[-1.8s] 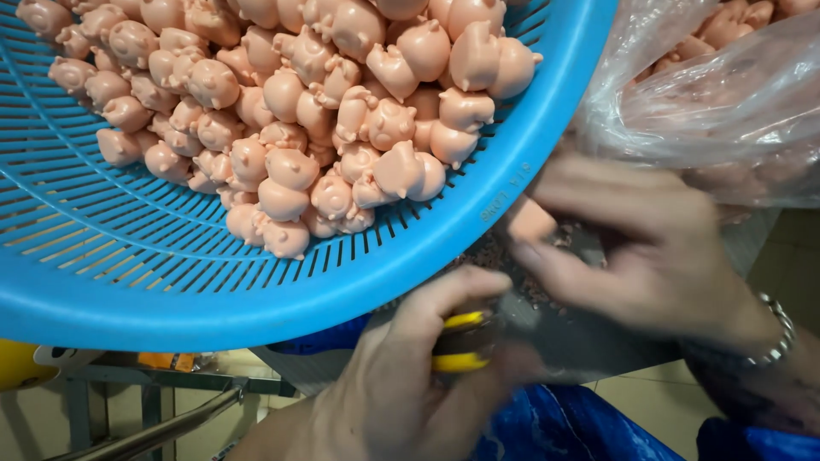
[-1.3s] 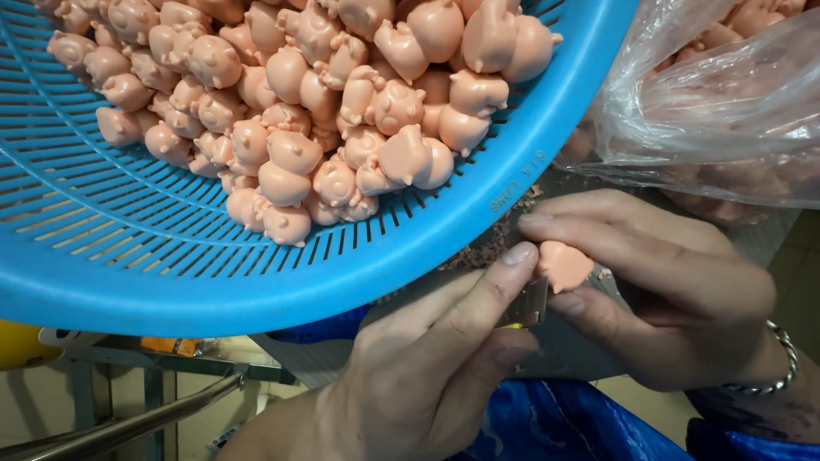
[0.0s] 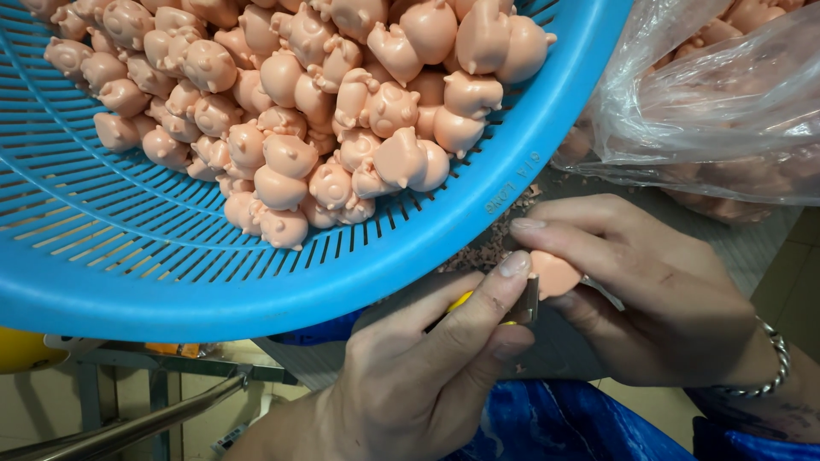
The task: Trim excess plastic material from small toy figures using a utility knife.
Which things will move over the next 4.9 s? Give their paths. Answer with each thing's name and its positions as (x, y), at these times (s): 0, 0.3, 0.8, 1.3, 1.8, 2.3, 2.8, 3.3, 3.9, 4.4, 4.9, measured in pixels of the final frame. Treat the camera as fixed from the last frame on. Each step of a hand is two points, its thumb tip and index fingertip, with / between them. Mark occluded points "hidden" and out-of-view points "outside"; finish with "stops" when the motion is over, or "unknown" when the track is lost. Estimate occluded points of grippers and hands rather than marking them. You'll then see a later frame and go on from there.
yellow utility knife: (497, 305) (497, 306) (501, 308) (504, 310) (502, 311) (501, 307) (501, 302) (482, 317) (475, 313) (489, 310) (491, 314)
peach plastic toy figure: (553, 273) (555, 255) (559, 259) (557, 264) (561, 271) (562, 272) (563, 278) (579, 254) (435, 97) stops
clear plastic bag of toy figures: (702, 102) (702, 102) (702, 102) (702, 102) (702, 102) (702, 102) (702, 102) (702, 102) (702, 102) (761, 72) (751, 107)
left hand: (521, 331)/(524, 275) (514, 334)/(508, 256) (532, 338)/(529, 274) (534, 339)/(540, 281) (532, 340)/(538, 284) (525, 336)/(532, 288) (521, 331)/(529, 282) (522, 342)/(506, 233) (487, 339)/(505, 279) (496, 339)/(516, 276) (502, 348)/(519, 282)
right hand: (545, 291)/(528, 237) (573, 297)/(557, 193) (585, 286)/(531, 212) (582, 286)/(526, 213) (582, 311)/(534, 224) (576, 317)/(538, 235) (562, 310)/(546, 253) (588, 286)/(556, 211) (634, 251)/(583, 221) (638, 146)/(646, 107) (535, 185)/(524, 153)

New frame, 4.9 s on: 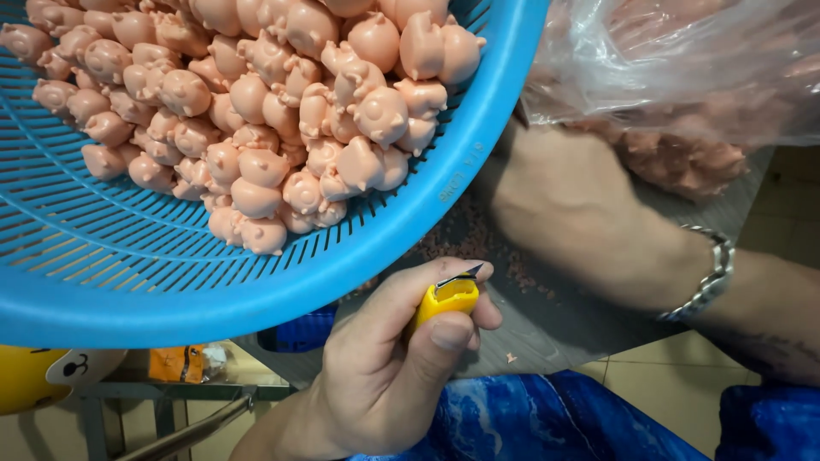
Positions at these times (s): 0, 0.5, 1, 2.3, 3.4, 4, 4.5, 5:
yellow utility knife: (448, 298) (440, 293) (456, 297) (459, 289) (467, 295) stops
peach plastic toy figure: hidden hidden (505, 223) (517, 245) (520, 243) (522, 251) (527, 250) (533, 255)
clear plastic bag of toy figures: (673, 87) (664, 92) (639, 98) stops
left hand: (458, 328)/(474, 267) (444, 319)/(466, 260) (456, 329)/(468, 256) (481, 315)/(491, 258) (485, 316)/(498, 259) (490, 318)/(504, 266) (490, 321)/(510, 269) (486, 323)/(503, 267)
right hand: (498, 178)/(485, 150) (508, 214)/(502, 176) (537, 224)/(489, 205) (529, 277)/(506, 221) (559, 258)/(513, 201) (553, 278)/(520, 213) (542, 287)/(523, 222) (543, 286)/(540, 236)

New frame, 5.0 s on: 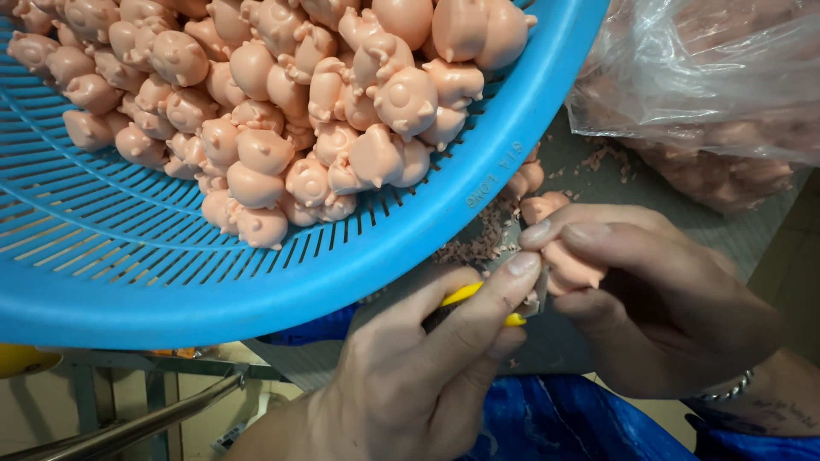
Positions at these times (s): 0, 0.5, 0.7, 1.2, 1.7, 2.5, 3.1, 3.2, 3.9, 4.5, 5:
yellow utility knife: (489, 301) (481, 296) (473, 291) (486, 286) (480, 287) (468, 285) (469, 287) (466, 286) (474, 298) (471, 299) (469, 301)
peach plastic toy figure: (573, 268) (627, 216) (390, 5) (368, 9) stops
peach plastic toy figure: (545, 207) (545, 207) (545, 207) (549, 234) (540, 222) (533, 245) (536, 230) (543, 220) (540, 251) (543, 255) (560, 244)
left hand: (506, 334)/(532, 277) (500, 325)/(513, 261) (482, 310)/(486, 251) (495, 312)/(504, 250) (491, 321)/(496, 255) (488, 309)/(497, 252) (486, 315)/(495, 253) (485, 311)/(493, 251) (499, 319)/(515, 268) (484, 327)/(515, 273) (489, 329)/(507, 277)
right hand: (567, 296)/(570, 242) (635, 281)/(719, 99) (698, 135)/(618, 148) (552, 278)/(532, 214) (557, 284)/(535, 182) (532, 290)/(522, 215) (529, 272)/(530, 198) (558, 256)/(550, 167) (571, 248)/(515, 208) (558, 267)/(529, 225) (584, 248)/(547, 198)

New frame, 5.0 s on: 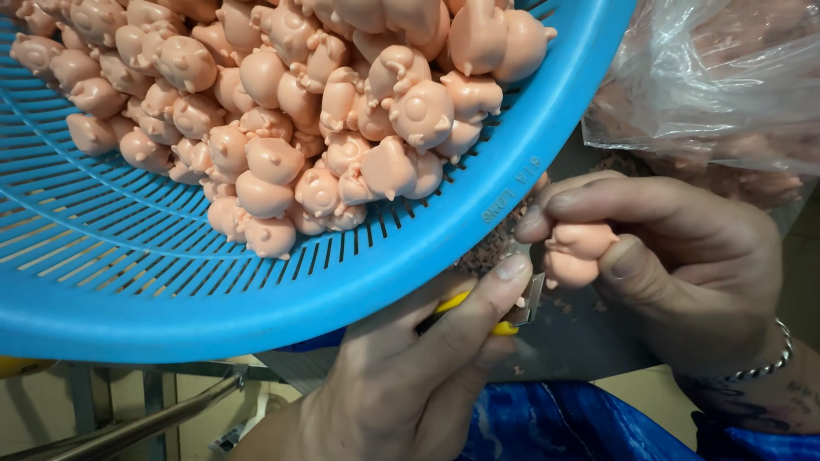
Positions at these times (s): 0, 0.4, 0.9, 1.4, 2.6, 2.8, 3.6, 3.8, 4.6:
yellow utility knife: (484, 311) (483, 313) (484, 311) (480, 309) (484, 303) (481, 299) (479, 300) (478, 301) (472, 293)
peach plastic toy figure: (578, 254) (574, 257) (567, 258) (565, 261) (527, 67) stops
left hand: (505, 340)/(526, 287) (501, 338)/(532, 284) (506, 335)/(532, 284) (499, 322)/(529, 275) (502, 330)/(511, 270) (499, 325)/(508, 266) (498, 330)/(507, 270) (498, 330)/(509, 273) (484, 320)/(496, 269)
right hand: (601, 257)/(563, 205) (596, 269)/(558, 223) (574, 276)/(553, 234) (573, 275)/(556, 228) (549, 226)/(519, 167) (536, 238)/(531, 176) (542, 295)/(572, 218) (549, 298)/(571, 219) (543, 294)/(562, 219)

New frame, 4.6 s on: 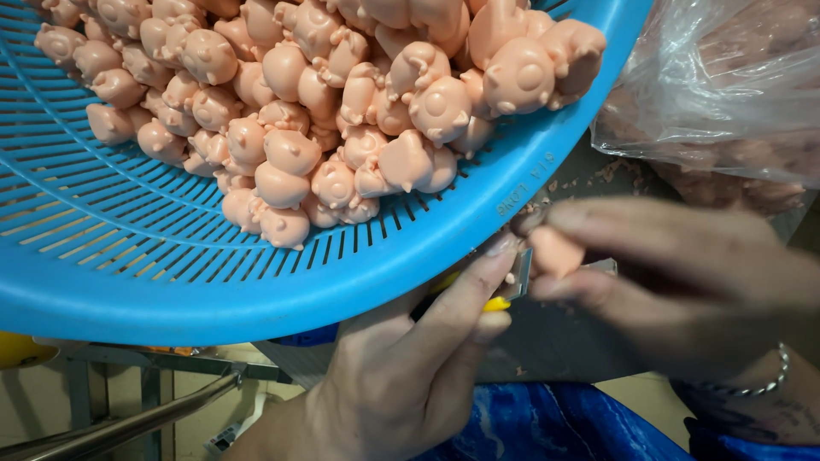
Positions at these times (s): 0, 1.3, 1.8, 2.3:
yellow utility knife: (484, 287) (486, 305) (485, 307) (485, 297)
peach plastic toy figure: (553, 250) (555, 261) (558, 260) (554, 267)
left hand: (495, 313)/(508, 263) (511, 328)/(536, 272) (497, 336)/(530, 279) (503, 324)/(521, 269)
right hand: (550, 291)/(569, 218) (575, 258)/(546, 220) (567, 288)/(554, 242) (565, 294)/(565, 260)

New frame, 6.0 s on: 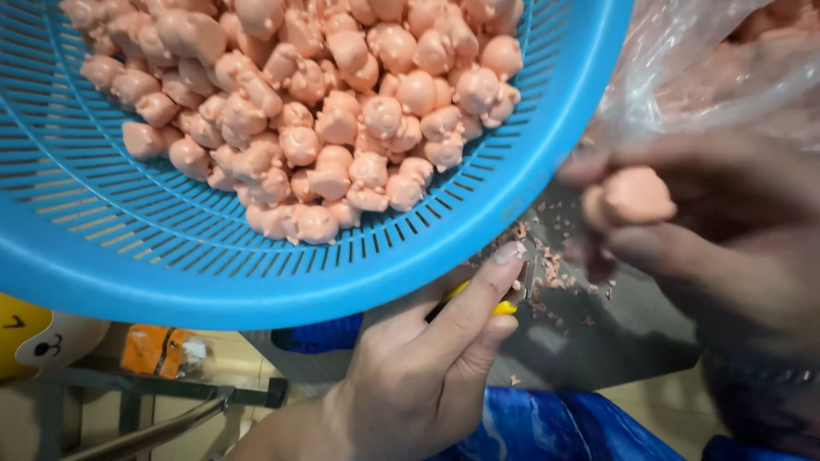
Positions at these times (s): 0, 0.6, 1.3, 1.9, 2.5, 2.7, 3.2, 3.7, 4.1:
yellow utility knife: (489, 292) (490, 301) (491, 305) (490, 310) (481, 316) (483, 318) (481, 314) stops
peach plastic toy figure: hidden (550, 256) (553, 269) (554, 277) (555, 278) (557, 277) (554, 271) (556, 226) (573, 245)
left hand: (502, 320)/(512, 264) (509, 327)/(516, 271) (507, 331)/(521, 279) (507, 335)/(523, 280) (511, 332)/(523, 278) (512, 334)/(523, 280) (515, 333)/(519, 279) (499, 321)/(502, 272) (507, 326)/(517, 277)

